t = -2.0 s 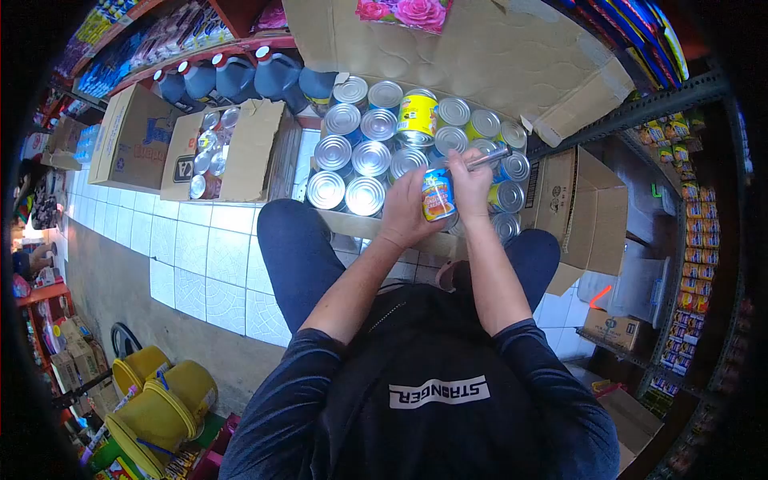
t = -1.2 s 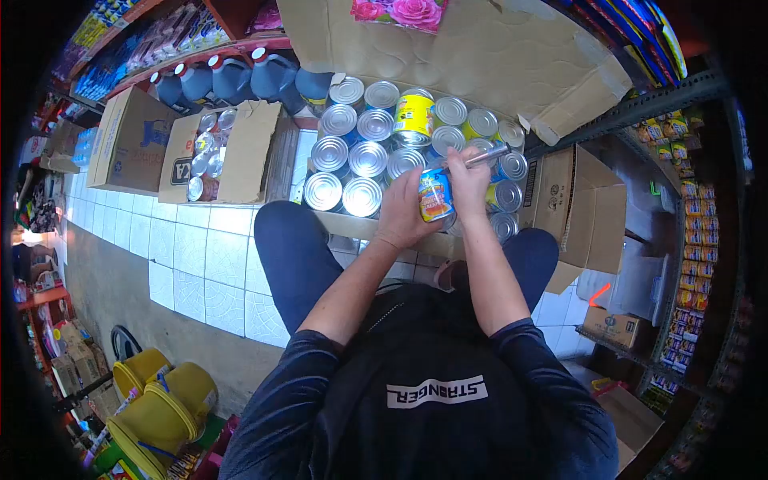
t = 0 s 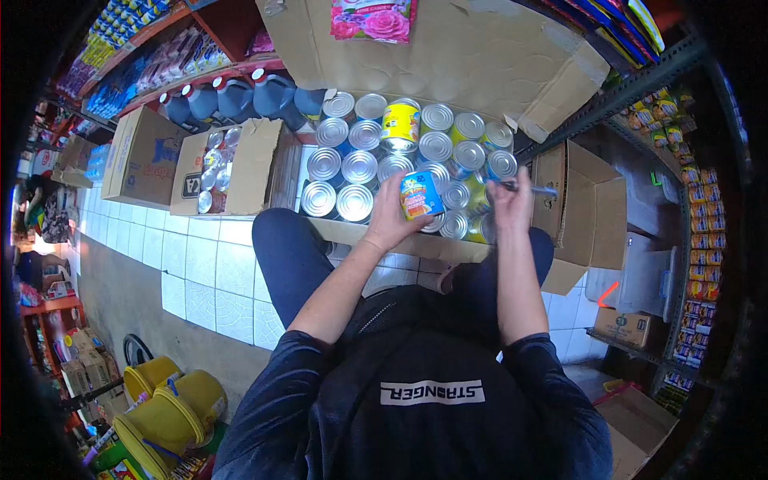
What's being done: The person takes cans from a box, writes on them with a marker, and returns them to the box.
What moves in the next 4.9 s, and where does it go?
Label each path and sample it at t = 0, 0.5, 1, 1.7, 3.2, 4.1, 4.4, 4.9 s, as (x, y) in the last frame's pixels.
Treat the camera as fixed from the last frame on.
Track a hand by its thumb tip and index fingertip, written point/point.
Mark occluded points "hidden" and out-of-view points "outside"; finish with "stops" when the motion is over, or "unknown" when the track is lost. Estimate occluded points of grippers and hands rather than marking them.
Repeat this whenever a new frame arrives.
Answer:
silver marker pen: (526, 187) (540, 188) (547, 185) (549, 185) (543, 181) (539, 178) stops
blue and yellow can: (420, 196) (451, 199) (487, 182) stops
blue and yellow can: (452, 224) (452, 224) (452, 224) (452, 224) (452, 224) (458, 228) (468, 224) (366, 135)
left hand: (426, 216)/(403, 172) (442, 175)/(409, 175) (453, 178)/(433, 153) (465, 197)/(463, 183) (457, 222)/(466, 214) (459, 223)/(470, 212) (456, 227)/(479, 203) (373, 165)/(349, 114)
right hand: (525, 170)/(516, 172) (540, 171)/(527, 170) (547, 168)/(532, 174) (549, 168)/(532, 172) (539, 162)/(525, 167) (534, 161)/(520, 167) stops

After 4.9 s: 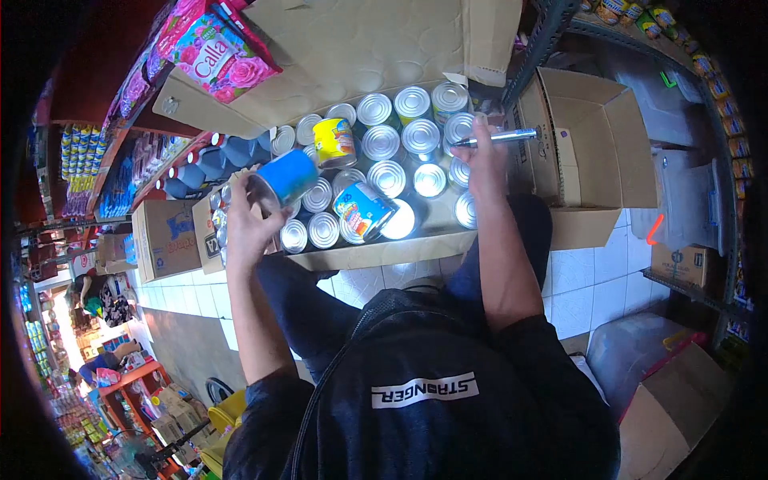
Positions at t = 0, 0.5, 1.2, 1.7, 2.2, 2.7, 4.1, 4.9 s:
blue and yellow can: (364, 209) (364, 209) (364, 209) (364, 209) (364, 209) (364, 209) (374, 202) (432, 188)
blue and yellow can: (283, 180) (299, 209) stops
left hand: (288, 213)/(253, 175) (315, 227)/(283, 189) (431, 185)/(435, 164) (443, 197)/(429, 176) (431, 194)/(439, 179) (431, 192)/(435, 180) (384, 207)/(353, 186) (437, 210)/(443, 168)

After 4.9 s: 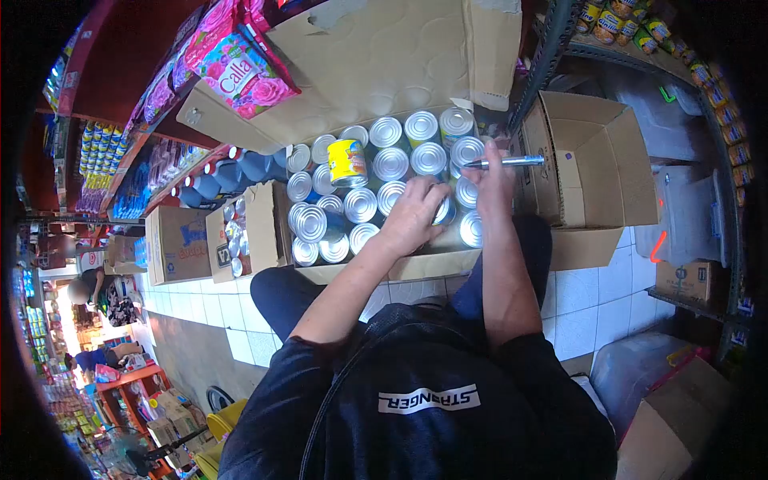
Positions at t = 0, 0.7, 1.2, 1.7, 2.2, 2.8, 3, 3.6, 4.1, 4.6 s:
blue and yellow can: (347, 163) (345, 162) (373, 169) (430, 215) (441, 228) stops
left hand: (441, 228)/(447, 188) (405, 181)/(389, 150) (360, 167)/(354, 138) (416, 223)/(418, 178) (434, 248)/(447, 201) (428, 253)/(459, 220) (432, 251)/(459, 220) (423, 247)/(457, 220) (423, 249)/(453, 218) (421, 248)/(443, 211)

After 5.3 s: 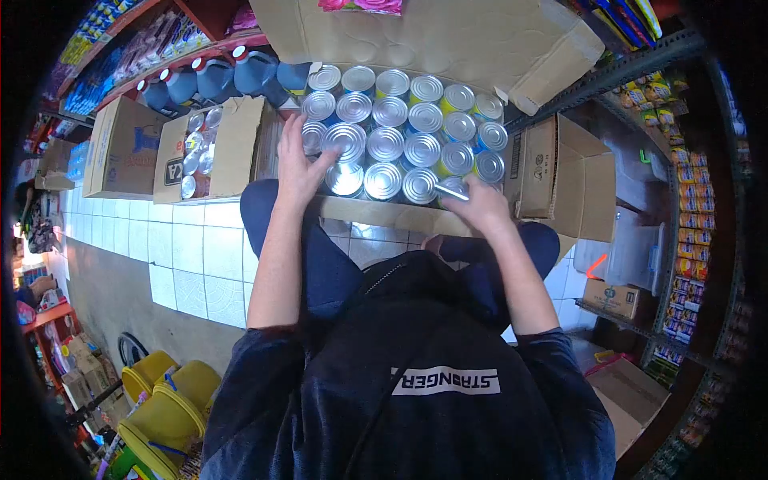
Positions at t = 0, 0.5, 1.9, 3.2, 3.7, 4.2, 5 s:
silver marker pen: (451, 191) (436, 194) (520, 201) (411, 102) (430, 120) (421, 113) (396, 102)
blue and yellow can: (344, 143) (344, 143) (346, 146) (376, 151) (391, 161) (387, 154) (366, 143)
left hand: (334, 149)/(304, 114) (327, 152)/(301, 122) (361, 168)/(334, 125) (359, 155)/(368, 133) (377, 158)/(368, 134) (383, 181)/(364, 132) (379, 151)/(344, 136)
right hand: (447, 203)/(469, 182) (444, 206)/(454, 178) (507, 189)/(492, 201) (380, 91)/(382, 97) (409, 104)/(406, 111) (402, 97)/(399, 107) (364, 100)/(374, 112)

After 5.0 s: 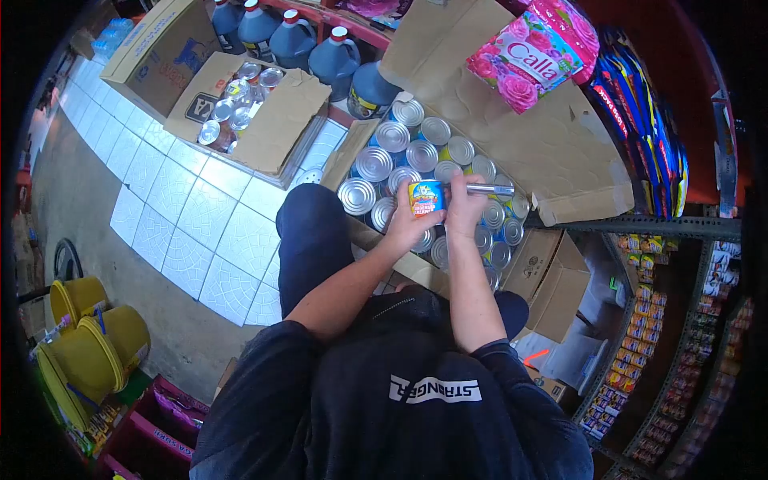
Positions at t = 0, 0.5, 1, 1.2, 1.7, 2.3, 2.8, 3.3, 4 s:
silver marker pen: (482, 188) (476, 181) (474, 180) (472, 180) (473, 178) (478, 179) (478, 179) (518, 216) (491, 278)
blue and yellow can: (426, 198) (426, 198) (426, 199) (426, 199) (425, 198) (427, 198) (426, 197) (441, 211) (462, 268)
left hand: (441, 216)/(408, 181) (441, 215)/(412, 182) (440, 215)/(410, 182) (441, 215)/(410, 183) (441, 214)/(410, 182) (441, 214)/(410, 182) (443, 213)/(409, 182) (452, 234)/(429, 188) (453, 291)/(470, 246)
right hand: (458, 170)/(459, 184) (447, 167)/(451, 182) (446, 168)/(452, 182) (445, 169)/(450, 185) (446, 168)/(452, 185) (451, 166)/(456, 180) (451, 168)/(454, 181) (512, 190)/(509, 184) (482, 262)/(491, 257)

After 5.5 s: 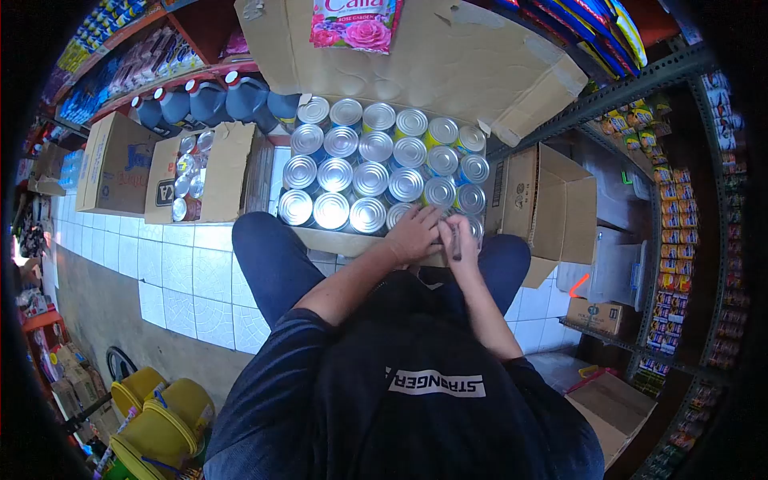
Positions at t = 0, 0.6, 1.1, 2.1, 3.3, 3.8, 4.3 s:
silver marker pen: (456, 240) (456, 226) stops
left hand: (440, 250)/(443, 223) outside unknown
right hand: (441, 227)/(450, 224) (448, 211)/(462, 202) stops

